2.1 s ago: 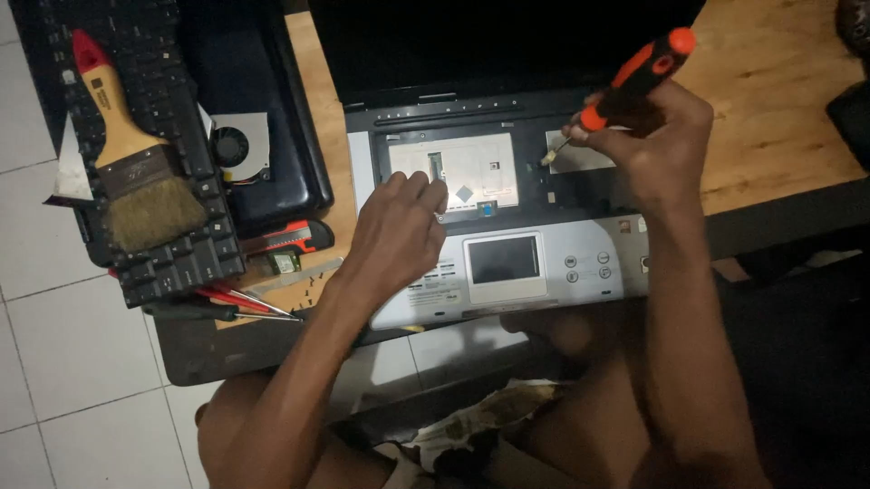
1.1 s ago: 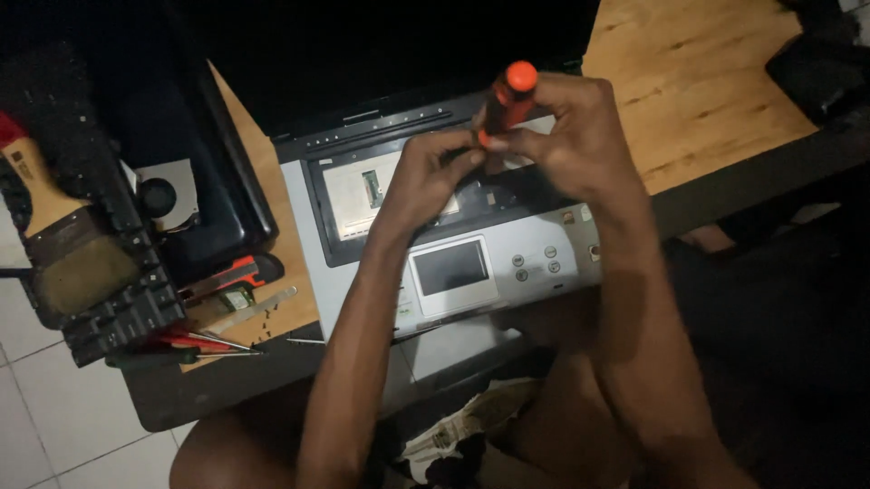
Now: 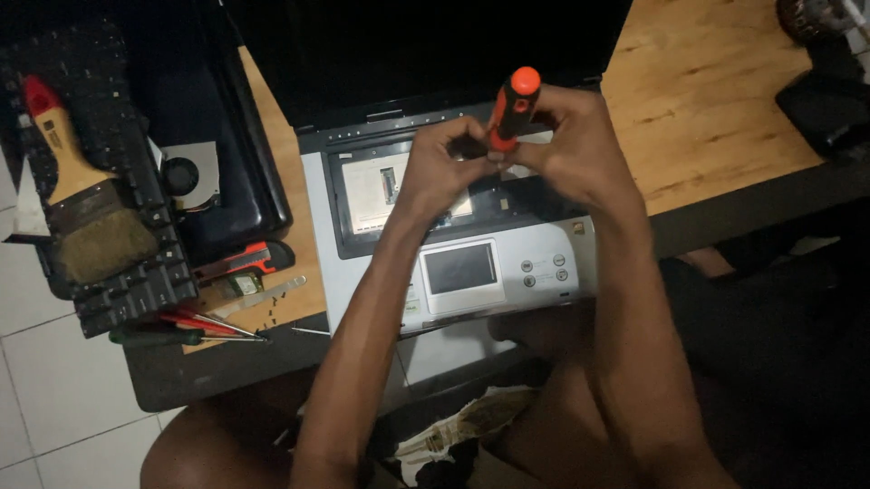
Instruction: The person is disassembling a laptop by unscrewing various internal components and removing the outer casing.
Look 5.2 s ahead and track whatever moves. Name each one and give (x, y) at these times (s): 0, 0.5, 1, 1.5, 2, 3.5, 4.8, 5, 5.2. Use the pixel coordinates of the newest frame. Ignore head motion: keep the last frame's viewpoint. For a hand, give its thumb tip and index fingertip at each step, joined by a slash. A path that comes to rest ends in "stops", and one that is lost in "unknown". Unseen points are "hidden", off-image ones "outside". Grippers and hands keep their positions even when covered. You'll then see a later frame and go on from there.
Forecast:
orange and black screwdriver: (508, 122) (511, 118) (581, 54) (675, 51) (571, 137) (583, 194) (556, 166) (532, 161) (528, 141)
left hand: (509, 162)/(489, 155) (507, 161)/(498, 150) (446, 122)/(457, 113) (423, 117)/(430, 108) (522, 200)/(536, 178) (540, 216)/(547, 208) (543, 208)/(541, 191) (540, 204)/(533, 202) (534, 192)/(524, 187)
right hand: (485, 156)/(493, 126) (487, 157)/(487, 123) (535, 77)/(550, 53) (629, 65)/(650, 45) (542, 179)/(540, 158) (564, 209)/(547, 213) (548, 193)/(529, 162) (534, 214)/(515, 159) (510, 190)/(510, 143)

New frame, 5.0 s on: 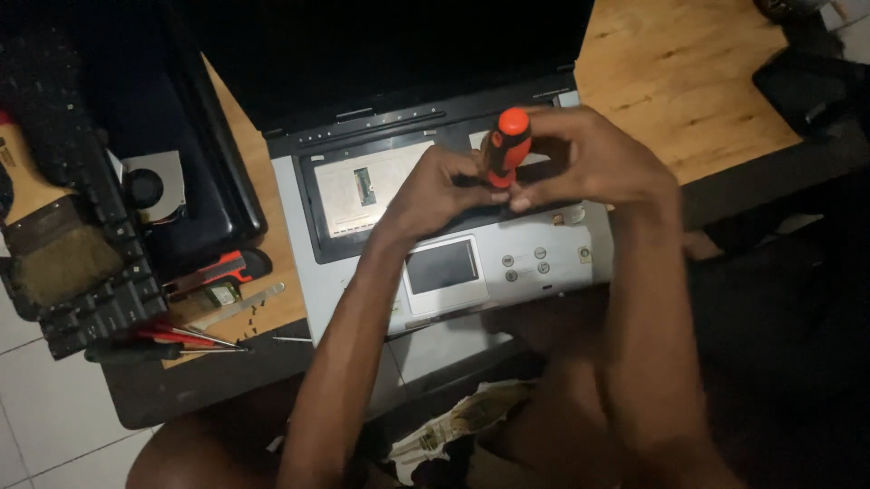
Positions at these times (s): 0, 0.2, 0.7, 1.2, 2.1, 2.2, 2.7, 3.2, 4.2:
orange and black screwdriver: (504, 156) (500, 136) (499, 140) (498, 133) (517, 161) (508, 164) (527, 143) (592, 114) (561, 142)
left hand: (515, 200)/(509, 198) (510, 187)/(501, 183) (511, 200)/(510, 189) (508, 193)/(505, 182) (511, 203)/(512, 184) (509, 203)/(503, 192) (506, 197)/(499, 188) (481, 195)/(496, 179) (479, 176)/(489, 170)
right hand: (509, 210)/(487, 155) (484, 187)/(481, 139) (487, 173)/(495, 140) (683, 275)/(688, 256) (511, 164)/(495, 155) (479, 202)/(487, 158) (485, 190)/(498, 149) (540, 138)/(542, 121) (524, 155)/(539, 152)

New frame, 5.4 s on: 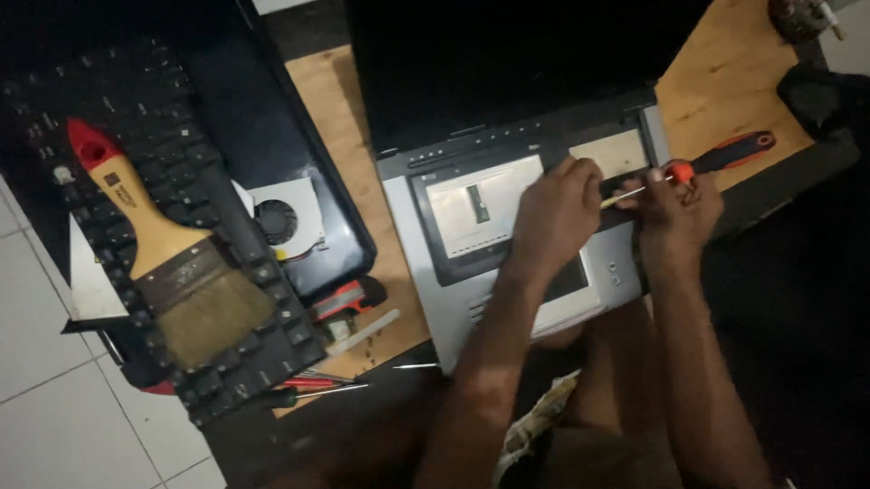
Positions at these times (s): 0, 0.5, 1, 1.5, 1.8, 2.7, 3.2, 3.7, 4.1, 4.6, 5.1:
orange and black screwdriver: (691, 167) (694, 173) (697, 173) (690, 193) (689, 196) (767, 205) (758, 202) (667, 190) (669, 178) (638, 170) (644, 168)
left hand: (595, 179)/(599, 182) (579, 179)/(589, 166) (610, 212)/(607, 213) (600, 217)/(598, 214) (597, 218)/(602, 213) (594, 214)/(618, 203) (593, 216)/(620, 211) (633, 211)/(639, 194) (637, 204)/(634, 202) (637, 207)/(624, 194) (626, 205)/(618, 196)
right hand: (654, 166)/(664, 165) (656, 171)/(677, 176) (661, 173)/(674, 173) (709, 175)/(800, 167) (709, 179)/(780, 175) (738, 192)/(847, 173) (725, 191)/(821, 168) (727, 193)/(702, 182) (697, 196)/(743, 122) (616, 192)/(644, 147) (625, 191)/(640, 170)

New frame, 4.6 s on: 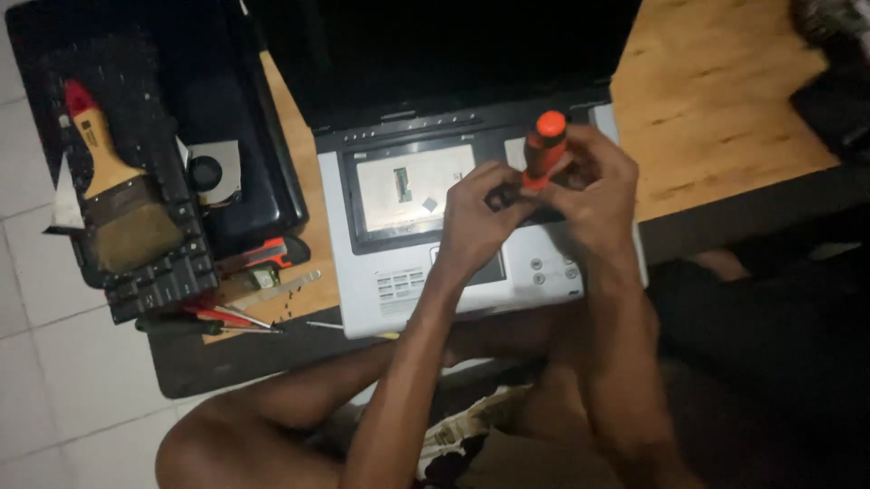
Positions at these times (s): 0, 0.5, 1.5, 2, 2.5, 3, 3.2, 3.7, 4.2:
orange and black screwdriver: (540, 162) (545, 159) (629, 120) (564, 132) (664, 131) (644, 120) (644, 116) (634, 84) (631, 49)
open silver laptop with keyboard removed: (462, 147) (462, 147) (462, 147) (462, 147) (462, 147) (468, 127) (468, 126) (463, 97) (456, 68)
left hand: (543, 201)/(530, 187) (534, 199)/(525, 190) (488, 194)/(492, 177) (309, 289)/(306, 284) (267, 185)/(255, 154) (304, 91)/(317, 107) (304, 88)/(315, 114) (298, 56)/(309, 80) (287, 11)/(310, 42)
right hand: (515, 185)/(541, 138) (522, 184)/(531, 162) (583, 139)/(605, 118) (541, 154)/(544, 132) (632, 148)/(635, 130) (615, 138)/(631, 137) (610, 140)/(629, 160) (601, 104)/(611, 116) (602, 74)/(610, 85)

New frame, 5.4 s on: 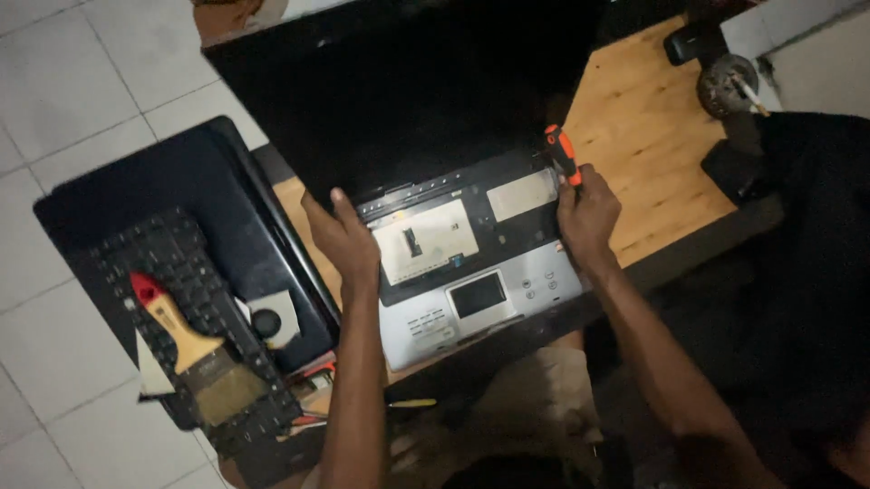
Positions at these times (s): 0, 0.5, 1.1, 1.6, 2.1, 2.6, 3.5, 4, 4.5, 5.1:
orange and black screwdriver: (568, 163) (564, 164) (582, 183) (585, 232) (548, 247) (579, 235) (542, 196) (559, 234) (512, 251) (509, 236)
open silver laptop with keyboard removed: (446, 181) (446, 189) (449, 198) (453, 220) stops
left hand: (330, 187)/(315, 177) (351, 212)/(304, 200) (485, 334)/(462, 310) (483, 347)/(465, 319) (465, 281)/(451, 254) (498, 280)/(481, 243) (490, 278)/(477, 246) stops
right hand: (563, 181)/(573, 185) (558, 181)/(570, 184) (572, 189)/(581, 185) (581, 242)/(559, 237) (546, 248)/(525, 252) (579, 238)/(659, 192) (545, 191)/(598, 173) (554, 215)/(611, 216) (495, 239)/(534, 233) (509, 242)/(510, 218)

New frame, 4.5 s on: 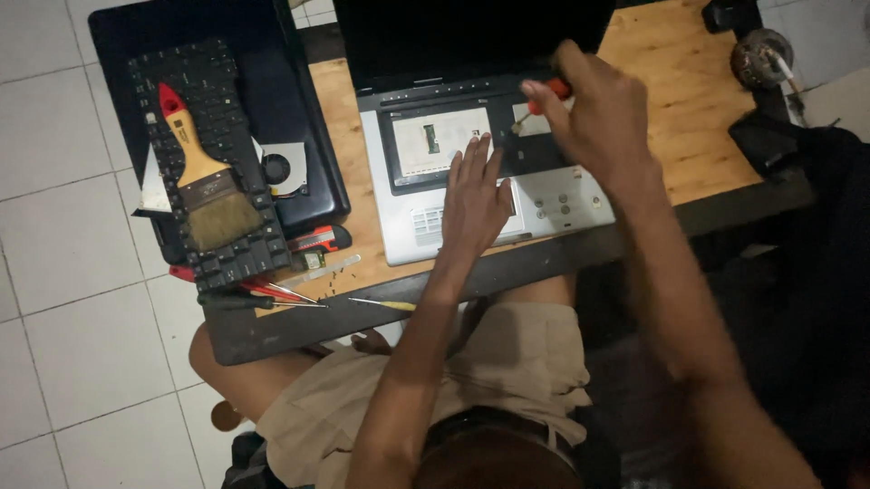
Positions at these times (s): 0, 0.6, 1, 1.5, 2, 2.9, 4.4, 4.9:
orange and black screwdriver: (538, 103) (536, 101) (541, 94) (542, 91) (548, 96) (548, 172) (503, 103) (495, 101)
left hand: (506, 180)/(500, 149) (503, 182)/(500, 152) (502, 181)/(499, 152) (516, 184)/(505, 144) (519, 186)/(506, 142) (480, 169)/(476, 175) (459, 196)/(461, 180) (458, 198)/(461, 184)
right hand: (523, 83)/(563, 83) (535, 106)/(540, 82) (569, 96)/(539, 83) (538, 102)/(539, 74) (560, 95)/(551, 72) (563, 173)/(573, 156) (497, 85)/(519, 86) (497, 80)/(495, 82)

